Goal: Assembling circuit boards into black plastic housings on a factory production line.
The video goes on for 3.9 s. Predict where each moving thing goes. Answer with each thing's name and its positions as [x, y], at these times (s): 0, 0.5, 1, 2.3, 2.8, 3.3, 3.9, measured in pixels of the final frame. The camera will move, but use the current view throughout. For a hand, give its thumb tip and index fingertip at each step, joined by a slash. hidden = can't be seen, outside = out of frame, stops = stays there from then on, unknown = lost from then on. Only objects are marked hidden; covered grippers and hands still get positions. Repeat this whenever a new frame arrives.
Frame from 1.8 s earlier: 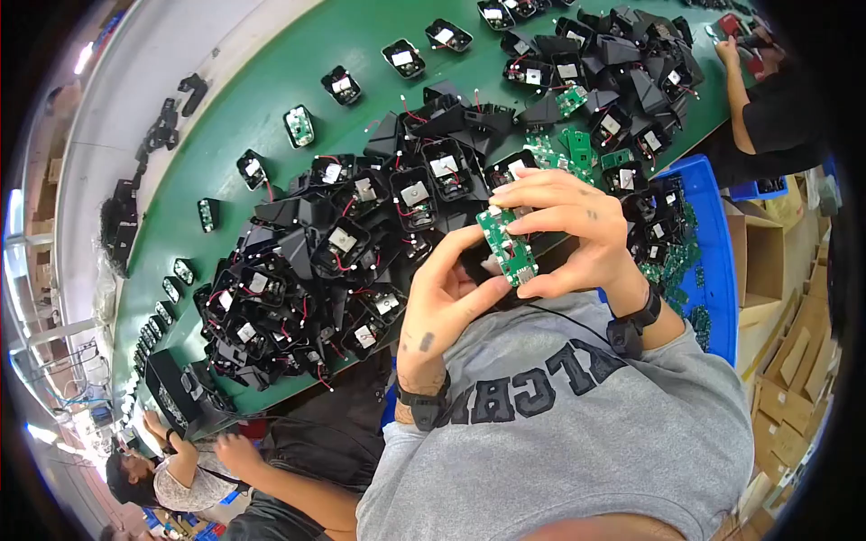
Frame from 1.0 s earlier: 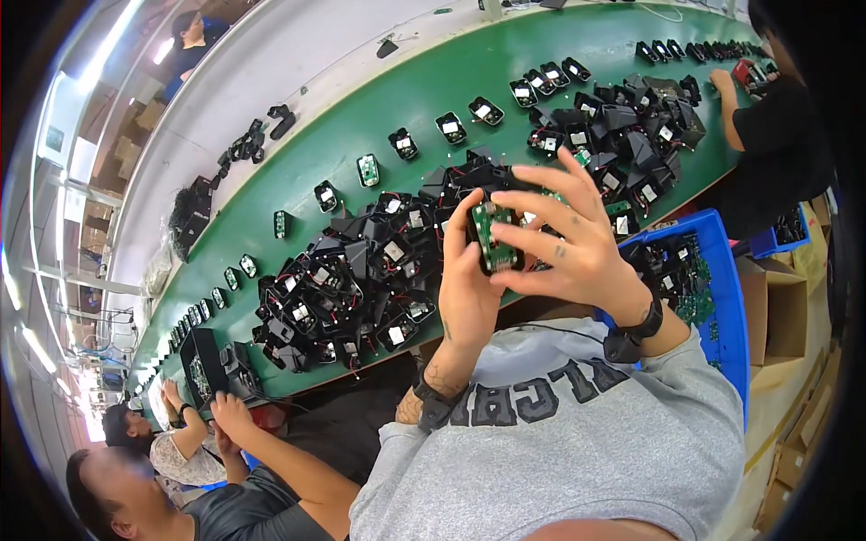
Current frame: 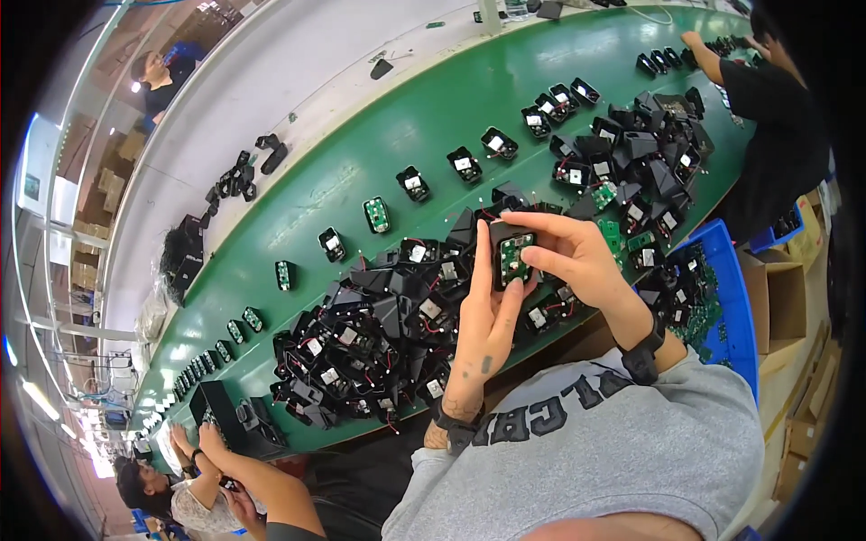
black plastic housing: [511, 256] [514, 227] [440, 214] [320, 256] stops
green circuit board: [516, 258] [514, 232] [440, 215] [316, 258] stops
black plastic housing: [332, 245] [332, 245] [332, 245] [291, 225] [498, 268] [508, 263] [506, 280]
green circuit board: [604, 196] [604, 196] [604, 196] [618, 180] [585, 205] [540, 237] [525, 269]
left hand: [515, 280]/[477, 222] [511, 273]/[480, 221] [445, 236]/[425, 204] [290, 225]/[283, 213] [501, 283]/[458, 231] [531, 287]/[492, 243] [518, 278]/[496, 251]
right hand: [526, 257]/[506, 218] [519, 245]/[504, 219] [548, 206]/[526, 188] [630, 177]/[629, 160] [602, 223]/[584, 199] [570, 241]/[542, 238] [548, 279]/[543, 260]

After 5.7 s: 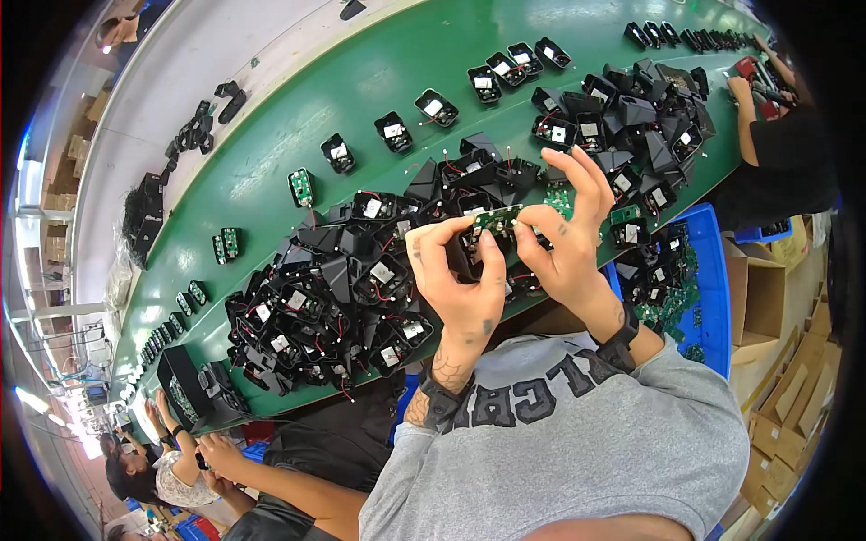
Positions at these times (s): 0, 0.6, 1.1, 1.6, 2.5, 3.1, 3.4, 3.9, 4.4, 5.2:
black plastic housing: [471, 252] [477, 262] [482, 271] [467, 251] [487, 258] [497, 243] [497, 243] [503, 243] [504, 248] [294, 212]
green circuit board: [498, 220] [498, 223] [502, 227] [496, 229] [515, 250] [501, 244] [500, 242] [506, 242] [504, 246] [292, 211]
left hand: [484, 235]/[464, 220] [489, 242]/[475, 228] [494, 248]/[482, 240] [487, 243]/[470, 222] [503, 274]/[492, 208] [505, 262]/[478, 197] [510, 266]/[481, 200] [509, 266]/[467, 198] [515, 262]/[480, 200] [321, 227]/[292, 180]
right hand: [527, 225]/[530, 221] [514, 238]/[517, 234] [510, 240]/[515, 243] [518, 257]/[514, 229] [522, 295]/[518, 235] [510, 288]/[497, 242] [511, 281]/[497, 239] [512, 245]/[494, 209] [509, 247]/[494, 213] [595, 196]/[598, 170]

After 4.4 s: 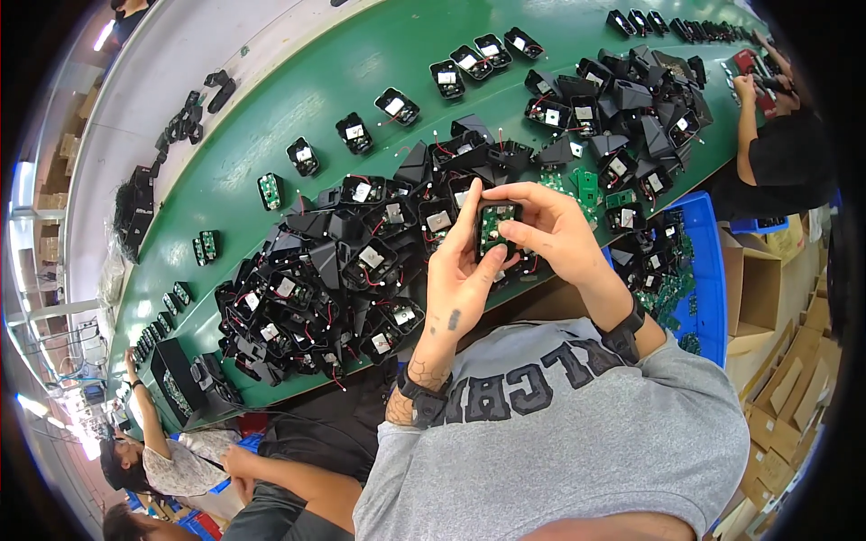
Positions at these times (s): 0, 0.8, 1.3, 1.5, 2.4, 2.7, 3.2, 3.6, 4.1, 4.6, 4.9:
black plastic housing: [497, 231] [288, 191] [253, 202] [252, 203] [236, 215] stops
green circuit board: [497, 230] [286, 190] [252, 203] [252, 203] [236, 214] stops
black plastic housing: [302, 157] [302, 157] [302, 157] [302, 157] [468, 248] [484, 236] [479, 226] [479, 230] [474, 229] stops
green circuit board: hidden hidden hidden hidden [590, 178] [556, 191] [518, 208] [519, 222] [500, 235] [493, 226] [493, 226]
left hand: [508, 246]/[472, 183] [308, 211]/[279, 164] [244, 206]/[241, 203] [250, 186]/[243, 183] [475, 259]/[461, 199] [500, 258]/[474, 199] [498, 244]/[474, 192] [501, 241]/[470, 189] [493, 233]/[459, 198] stops
right hand: [502, 230]/[487, 195] [591, 181]/[594, 154] [599, 177]/[606, 169] [594, 176]/[598, 167] [589, 179]/[587, 166] [558, 207]/[570, 166] [530, 221]/[528, 202] [528, 236]/[532, 221] [530, 253]/[513, 233] [520, 231]/[515, 213] [515, 232]/[512, 215]

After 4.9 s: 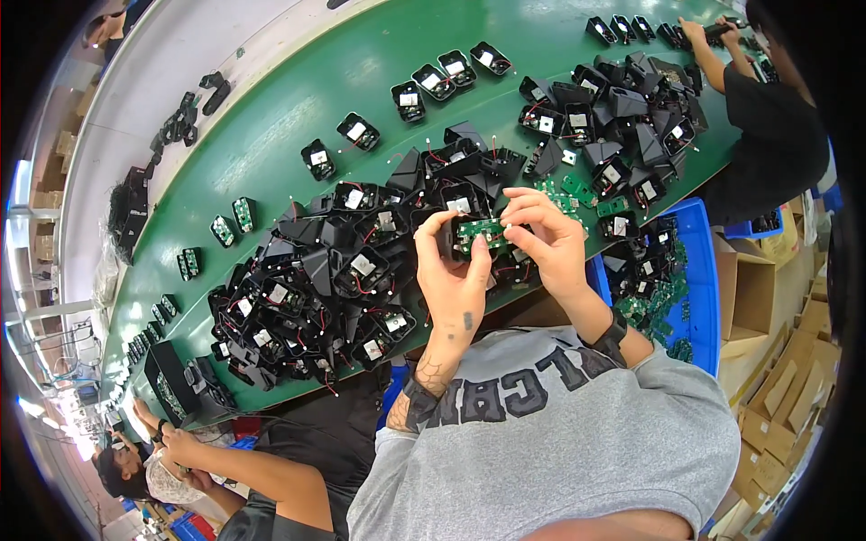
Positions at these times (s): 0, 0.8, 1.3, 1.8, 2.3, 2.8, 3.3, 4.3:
black plastic housing: [463, 239] [474, 250] [465, 253] [461, 254] [460, 252] [467, 251] [481, 253] [494, 242]
green circuit board: [484, 234] [493, 233] [487, 239] [486, 243] [483, 264] [497, 246] [508, 253] [497, 242]
left hand: [482, 239]/[452, 210] [486, 248]/[471, 220] [488, 253]/[466, 222] [482, 251]/[458, 219] [475, 254]/[450, 222] [468, 247]/[461, 213] [499, 268]/[483, 216] [506, 262]/[477, 202]
right hand: [506, 240]/[503, 223] [505, 249]/[508, 235] [495, 246]/[490, 230] [499, 258]/[494, 233] [518, 287]/[501, 258] [520, 286]/[524, 267] [524, 291]/[510, 249] [520, 282]/[498, 252]

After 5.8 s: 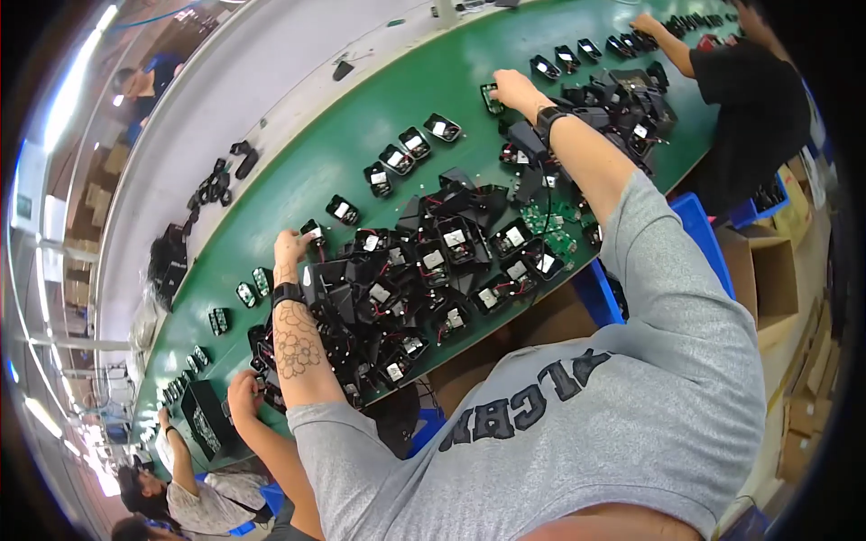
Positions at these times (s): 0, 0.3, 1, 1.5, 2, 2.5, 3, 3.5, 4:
black plastic housing: [492, 99] [469, 106] stops
green circuit board: [492, 97] [469, 105] stops
black plastic housing: [313, 234] [311, 225] [473, 244] [472, 249] [454, 247] [461, 250] [463, 255] [468, 259] [452, 257]
green circuit board: hidden hidden [540, 228] [511, 232] [516, 242] [514, 236] [486, 266] [489, 262] [485, 253]
left hand: [309, 234]/[300, 233] [300, 225]/[299, 219] [472, 276]/[451, 233] [473, 266]/[471, 241] [468, 270]/[451, 247] [480, 273]/[460, 247] [489, 267]/[481, 243] [486, 261]/[486, 244] [483, 272]/[468, 243]
right hand: [491, 91]/[491, 82] [498, 131]/[499, 126] [548, 235]/[528, 200] [515, 249]/[503, 223] [523, 248]/[509, 221] [520, 246]/[508, 216] [507, 274]/[502, 261] [511, 266]/[503, 259] [507, 261]/[499, 252]

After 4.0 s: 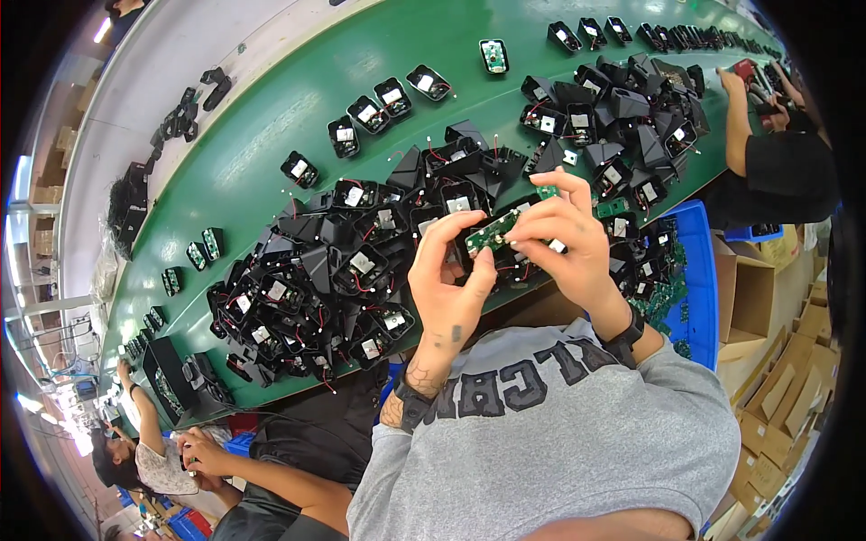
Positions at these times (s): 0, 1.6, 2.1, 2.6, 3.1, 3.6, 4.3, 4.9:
black plastic housing: [476, 249] [488, 287] [466, 278] [483, 268] [486, 273] [491, 268] [430, 76] [437, 74]
green circuit board: [497, 231] [498, 275] [495, 273] [492, 270] [490, 274] [493, 268] [428, 74] [437, 72]
black plastic housing: [299, 169] [299, 169] [299, 169] [299, 169] [299, 169] [299, 169] [299, 169] [244, 224]
left hand: [489, 253]/[477, 217] [487, 277]/[475, 235] [484, 292]/[472, 228] [480, 258]/[475, 208] [495, 278]/[474, 212] [501, 273]/[468, 204] [415, 279]/[387, 235] [374, 305]/[374, 277]
right hand: [521, 245]/[516, 234] [530, 304]/[502, 283] [501, 295]/[500, 247] [493, 285]/[499, 251] [496, 305]/[490, 267] [494, 259]/[476, 211] [427, 65]/[422, 52] [302, 192]/[268, 194]

